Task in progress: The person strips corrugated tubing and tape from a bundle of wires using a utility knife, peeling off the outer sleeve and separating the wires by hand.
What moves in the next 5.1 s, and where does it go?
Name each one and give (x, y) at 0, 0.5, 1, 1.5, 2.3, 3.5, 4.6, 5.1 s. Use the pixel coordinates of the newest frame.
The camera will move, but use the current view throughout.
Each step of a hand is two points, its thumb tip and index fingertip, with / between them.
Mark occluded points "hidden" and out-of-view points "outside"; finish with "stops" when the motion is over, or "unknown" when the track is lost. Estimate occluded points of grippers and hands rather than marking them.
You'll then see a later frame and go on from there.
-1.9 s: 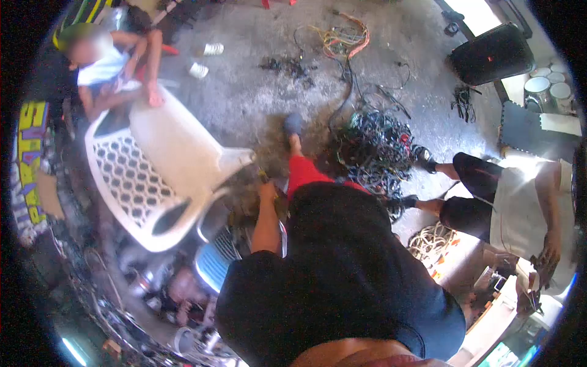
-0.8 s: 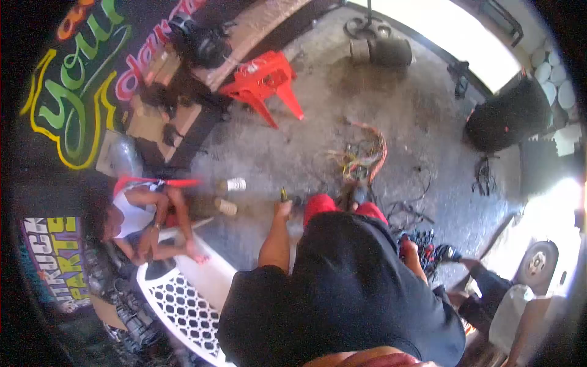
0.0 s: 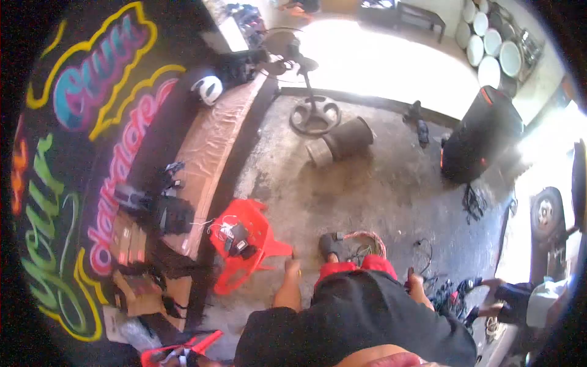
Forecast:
yellow and black cutting pliers: (293, 254) (315, 206) (353, 157) (422, 141) (501, 194) (451, 279) (438, 280) (435, 279)
red and black utility knife: (410, 274) (412, 249) (459, 184) (439, 244) (427, 247) (440, 297) (444, 280) (444, 275)
left hand: (299, 255)/(297, 258) (321, 202)/(320, 207) (360, 162)/(358, 166) (421, 149)/(419, 149) (496, 193)/(497, 192) (451, 276)/(451, 276) (440, 276)/(439, 281) (439, 275)/(437, 281)
right hand: (408, 266)/(413, 270) (413, 240)/(408, 255) (459, 185)/(457, 192) (442, 243)/(435, 249) (427, 242)/(420, 242) (437, 295)/(432, 301) (444, 274)/(438, 281) (443, 271)/(436, 277)

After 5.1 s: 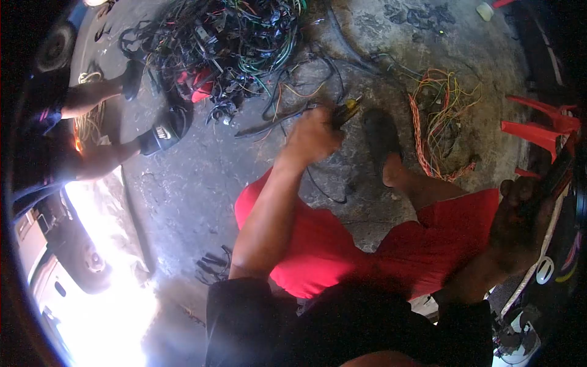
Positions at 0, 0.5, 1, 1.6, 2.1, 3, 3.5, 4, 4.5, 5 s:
yellow and black cutting pliers: (345, 112) (347, 110) (331, 112) (331, 114) (382, 102) hidden hidden hidden hidden hidden
red and black utility knife: (548, 185) (558, 176) (552, 187) (557, 182) (536, 164) (376, 59) (356, 110) stops
wire bundle in black corrugated tubing: (387, 77) (387, 77) (387, 77) (387, 77) (387, 77) (387, 77) (387, 77) (347, 88) (347, 96) (338, 120)
left hand: (337, 130)/(332, 107) (330, 130)/(334, 112) (314, 131)/(313, 120) (316, 134)/(315, 123) (367, 128)/(361, 112) (246, 95)/(239, 89) (251, 74)/(233, 60) (377, 109)/(361, 106) (367, 96)/(361, 81) (278, 8)/(255, 7)
right hand: (544, 201)/(546, 166) (550, 199)/(550, 157) (552, 205)/(549, 144) (548, 207)/(543, 156) (524, 184)/(527, 164) (381, 65)/(381, 60) (382, 91)/(384, 77) (394, 109)/(393, 101) (388, 126)/(387, 111) (380, 148)/(382, 138)

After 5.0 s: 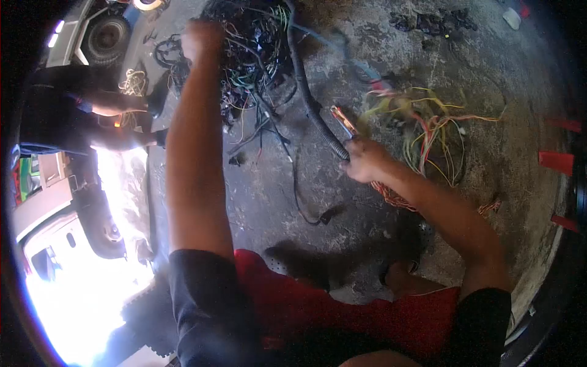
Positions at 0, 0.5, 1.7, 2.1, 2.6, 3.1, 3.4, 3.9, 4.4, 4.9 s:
wire bundle in black corrugated tubing: (328, 136) (344, 122) (350, 153) (326, 164) (318, 162) (306, 159) (301, 161) stops
left hand: (225, 25)/(210, 28) (310, 79)/(291, 74) (335, 146)/(336, 143) (331, 143)/(340, 140) (335, 144)/(337, 139) (334, 167)/(329, 153) (336, 175)/(328, 153) (343, 174)/(333, 153) (334, 173)/(323, 158) (326, 158)/(322, 157)
right hand: (343, 162)/(352, 153) (366, 156)/(376, 145) (371, 140)/(364, 141) (345, 158)/(352, 147) (368, 172)/(366, 150) (313, 140)/(322, 122) (321, 141)/(324, 127) (318, 133)/(321, 111) (368, 103)/(380, 91) (338, 125)/(346, 115)

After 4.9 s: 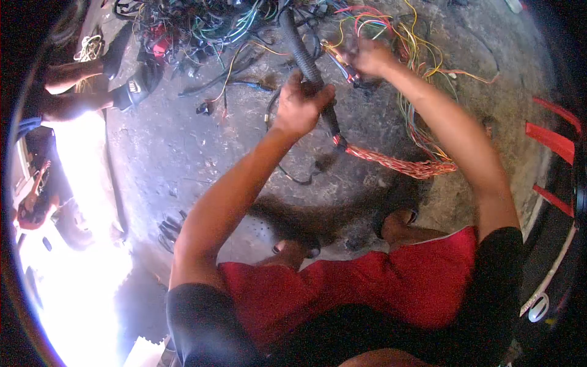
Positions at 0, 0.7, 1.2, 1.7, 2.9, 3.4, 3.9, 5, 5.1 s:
red and black utility knife: (341, 63) (372, 59) (361, 17) (344, 35) (295, 37) (280, 45) (298, 22) outside (337, 25)
wire bundle in black corrugated tubing: (314, 81) (320, 74) (325, 79) (324, 76) (315, 88) (314, 90) (303, 94) (284, 92) (280, 85)
left hand: (331, 86)/(323, 86) (334, 93)/(322, 84) (337, 94)/(322, 85) (336, 95)/(321, 84) (337, 100)/(327, 105) (329, 107)/(331, 105) (323, 109)/(311, 111) (308, 85)/(296, 90) (298, 76)/(291, 85)
right hand: (338, 55)/(345, 46) (381, 70)/(374, 64) (402, 22)/(383, 13) (385, 46)/(361, 42) outside outside outside outside outside

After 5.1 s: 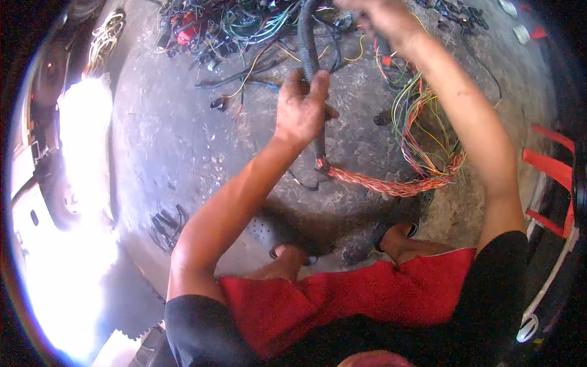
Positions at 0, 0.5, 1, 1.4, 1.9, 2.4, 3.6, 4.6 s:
red and black utility knife: (380, 39) (344, 67) (347, 76) (352, 76) (348, 76) (350, 90) (353, 106) (359, 88)
wire bundle in black corrugated tubing: (314, 84) (316, 87) (322, 90) (326, 89) (324, 91) (315, 96) (315, 105) (292, 96)
left hand: (334, 79)/(323, 86) (320, 88)/(312, 86) (326, 90)/(321, 87) (332, 95)/(326, 91) (323, 98)/(321, 86) (307, 87)/(309, 81) (327, 114)/(317, 109) (300, 90)/(306, 88)
right hand: outside (312, 67)/(315, 54) (323, 73)/(319, 54) (328, 73)/(327, 64) (323, 72)/(333, 61) (314, 87)/(321, 72) (316, 82)/(322, 81) (325, 36)/(321, 51)

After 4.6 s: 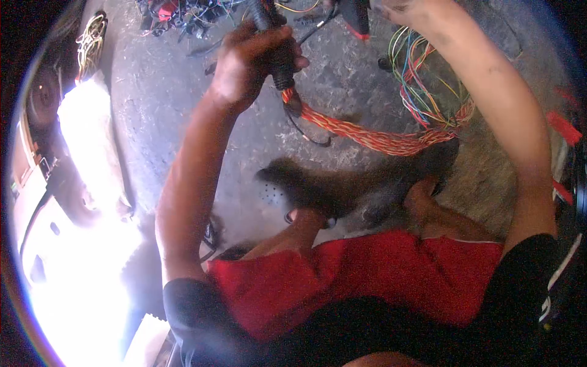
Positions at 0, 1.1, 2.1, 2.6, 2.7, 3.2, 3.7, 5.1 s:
red and black utility knife: (354, 14) (371, 41) (339, 79) (338, 74) (334, 79) (331, 62) (330, 82) (331, 59)
wire bundle in black corrugated tubing: (275, 39) (262, 37) (279, 45) (290, 6) (287, 13) (277, 20) (277, 30) (284, 28)
left hand: (282, 29)/(292, 28) (268, 25)/(265, 28) outside/(262, 2) outside outside/(262, 1) outside outside outside
right hand: outside (389, 56)/(380, 24) (349, 97)/(335, 60) (333, 85)/(325, 47) (329, 95)/(319, 59) (336, 79)/(328, 42) (341, 102)/(331, 59) (343, 79)/(331, 40)

